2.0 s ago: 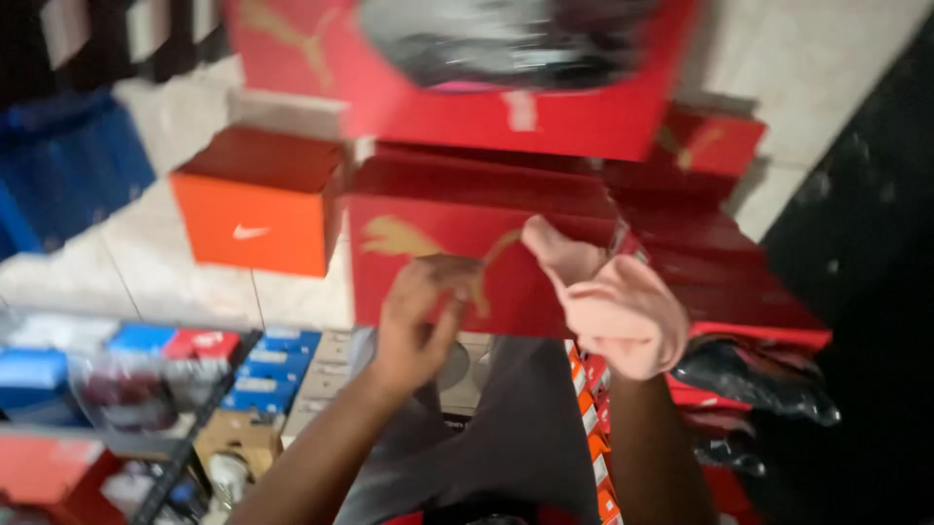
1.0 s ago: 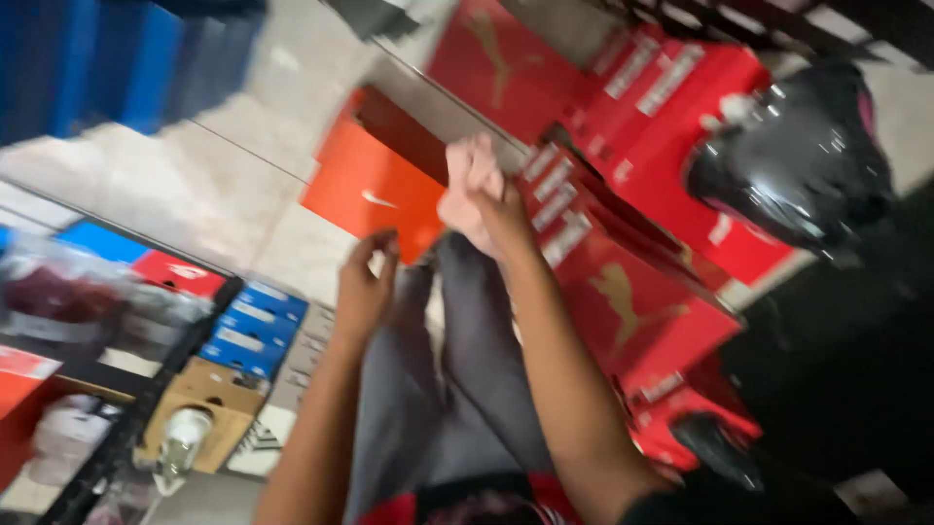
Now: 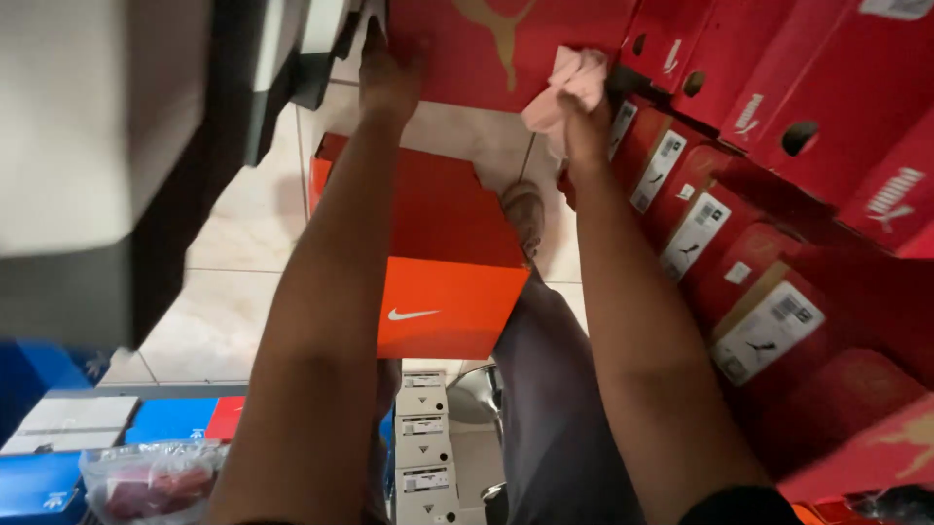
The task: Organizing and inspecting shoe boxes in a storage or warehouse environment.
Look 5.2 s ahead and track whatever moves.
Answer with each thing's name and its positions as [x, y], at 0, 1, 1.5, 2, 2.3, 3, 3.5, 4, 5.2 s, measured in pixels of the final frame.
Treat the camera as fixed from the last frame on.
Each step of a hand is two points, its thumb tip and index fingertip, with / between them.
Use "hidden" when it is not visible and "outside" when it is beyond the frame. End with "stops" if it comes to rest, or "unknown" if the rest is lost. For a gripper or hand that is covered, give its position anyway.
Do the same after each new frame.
pink cloth: [566, 93] [603, 190] [650, 360] outside outside outside outside outside outside
red Puma shoe box: [504, 41] [542, 104] [611, 239] outside outside outside outside outside [836, 456]
left hand: [421, 45]/[376, 18] [453, 119]/[417, 74] [437, 253]/[374, 152] outside outside outside outside outside [733, 436]/[673, 365]
right hand: [563, 95]/[573, 81] [613, 186]/[635, 165] [677, 352]/[723, 303] outside outside outside outside outside outside

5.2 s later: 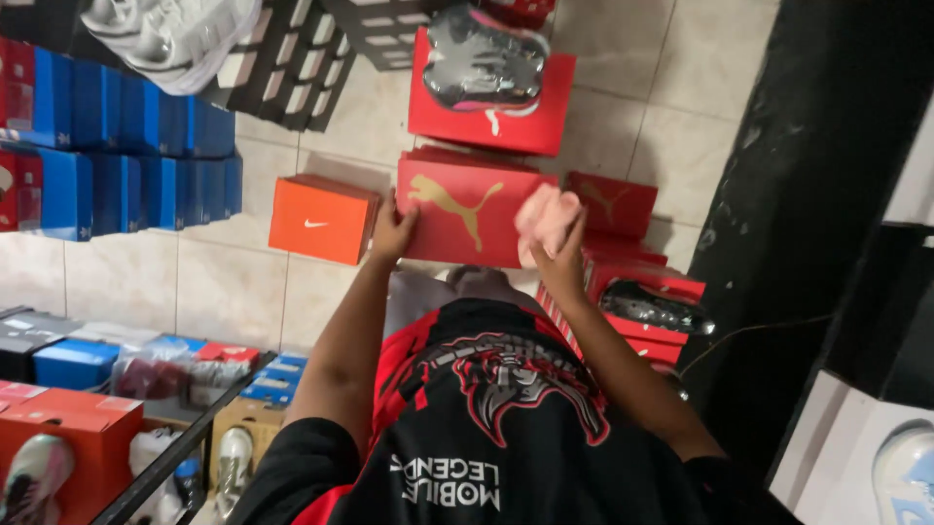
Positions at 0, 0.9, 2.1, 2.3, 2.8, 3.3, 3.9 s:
pink cloth: [546, 222] [507, 202] [489, 168] [483, 164] [503, 156] [432, 155] [421, 157]
red Puma shoe box: [473, 211] [447, 198] [452, 194] [450, 191] stops
left hand: [416, 206]/[392, 189] [382, 183]/[379, 164] [376, 179]/[372, 166] [373, 177]/[370, 165] [371, 173]/[368, 158] stops
right hand: [528, 242]/[575, 209] [495, 196]/[500, 171] [447, 156]/[442, 142] [448, 172]/[433, 142] [475, 164]/[464, 137] [403, 157]/[396, 130] [382, 150]/[379, 124]

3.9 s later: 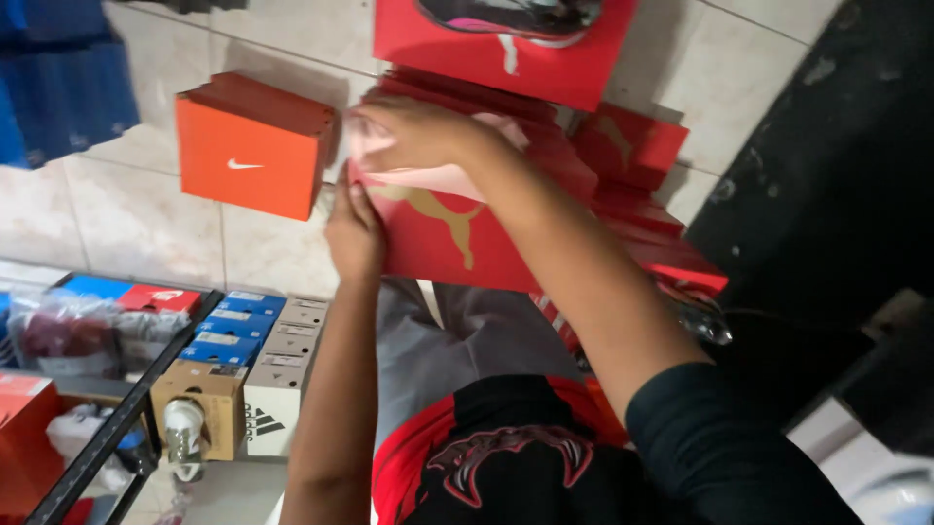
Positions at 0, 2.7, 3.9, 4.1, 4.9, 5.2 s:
pink cloth: [426, 163] [483, 220] [575, 238] [576, 248] [572, 242] [591, 208]
red Puma shoe box: [467, 204] [494, 222] [494, 208] [501, 204] [504, 182] [505, 184]
left hand: [355, 186]/[346, 160] [399, 202]/[377, 162] [425, 187]/[398, 150] [430, 182]/[403, 146] [417, 166]/[396, 128] [429, 170]/[399, 130]
right hand: [371, 163]/[359, 107] [408, 205]/[436, 167] [595, 189]/[623, 164] [595, 228]/[616, 210] [613, 212]/[599, 215] [624, 166]/[622, 161]

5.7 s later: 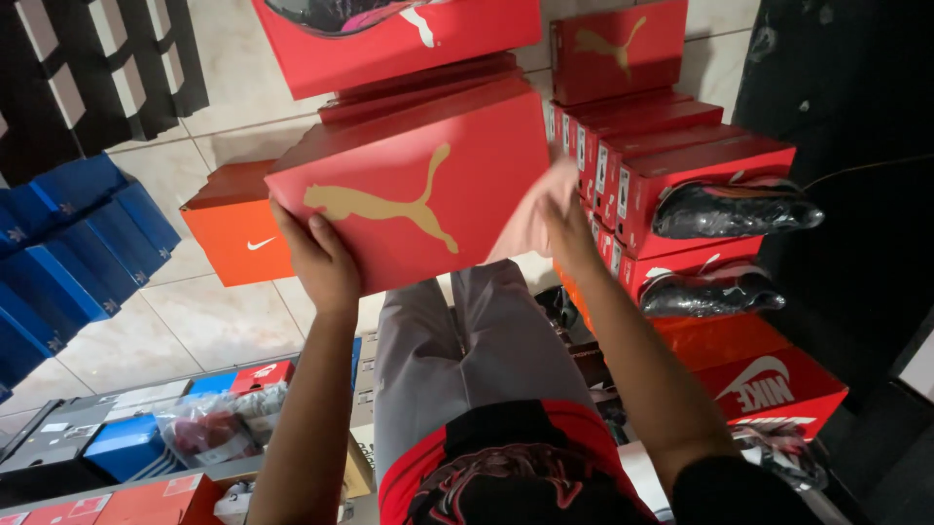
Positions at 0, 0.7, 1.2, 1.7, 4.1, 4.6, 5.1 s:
pink cloth: [536, 216] [514, 211] [560, 220] [533, 220] [565, 211] [456, 146] [341, 185]
red Puma shoe box: [416, 194] [425, 198] [413, 186] [417, 181] [409, 179] [401, 204] [382, 197]
left hand: [314, 218]/[269, 195] [310, 214]/[273, 183] [333, 208]/[299, 172] [374, 129]/[355, 127] [371, 140]/[348, 127] [331, 172]/[323, 122] [379, 235]/[365, 199]
right hand: [533, 191]/[552, 170] [556, 176]/[573, 171] [582, 247]/[579, 225] [517, 219]/[521, 194] [566, 231]/[556, 184] [390, 224]/[373, 160] [422, 188]/[441, 109]

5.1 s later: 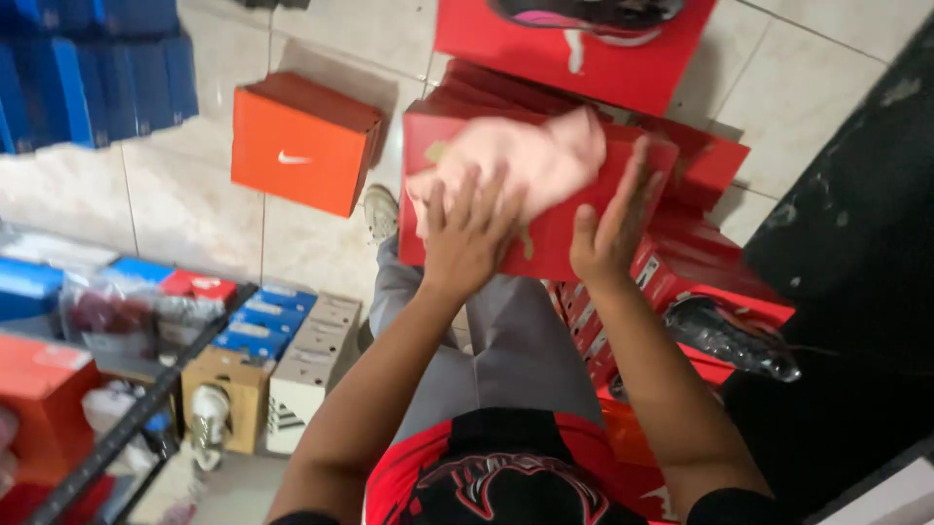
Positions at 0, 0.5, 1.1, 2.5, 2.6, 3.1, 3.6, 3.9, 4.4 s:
pink cloth: [508, 163] [379, 160] [367, 206] [485, 109] [594, 126] [450, 93] [493, 184] [508, 227] [504, 207]
red Puma shoe box: [533, 193] [511, 184] [500, 185] [512, 198] [507, 204] [509, 200] [510, 188] [500, 201] [538, 208]
left hand: [514, 223]/[524, 188] [403, 202]/[396, 183] [392, 231]/[406, 228] [568, 135]/[555, 135] [626, 156]/[608, 149] [429, 97]/[401, 119] [505, 244]/[509, 223] [406, 206]/[421, 174] [409, 185]/[407, 168]
right hand: [576, 205]/[634, 153] [503, 207]/[573, 137] [498, 208]/[570, 136] [504, 211]/[613, 166] [515, 205]/[626, 176] [497, 209]/[599, 141] [576, 208]/[618, 149] [554, 218]/[577, 187] [429, 244]/[431, 200]

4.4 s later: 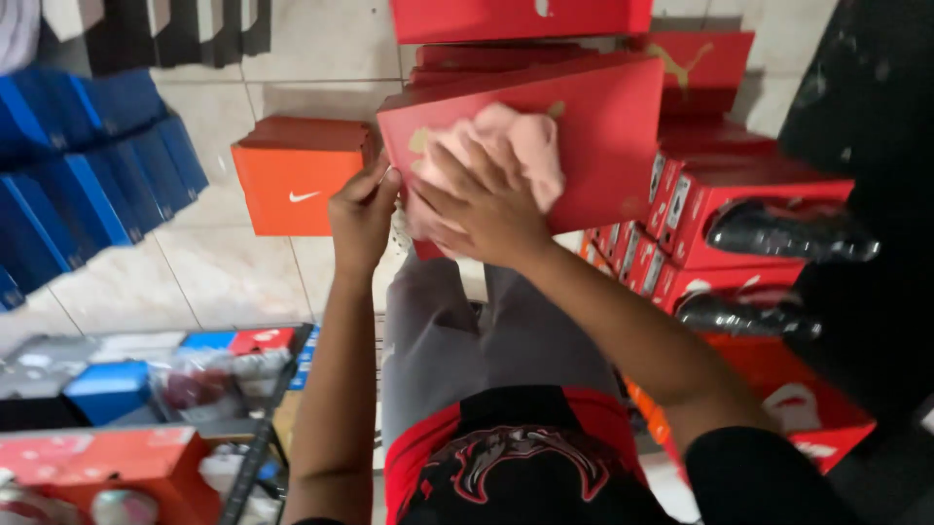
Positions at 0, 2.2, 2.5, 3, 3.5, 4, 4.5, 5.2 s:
pink cloth: [493, 163] outside outside outside outside outside outside outside
red Puma shoe box: [525, 153] [544, 31] [526, 19] outside outside outside outside outside
left hand: [397, 173]/[390, 158] outside outside outside outside outside outside outside
right hand: [433, 222]/[420, 178] [414, 46]/outside outside outside outside outside outside outside

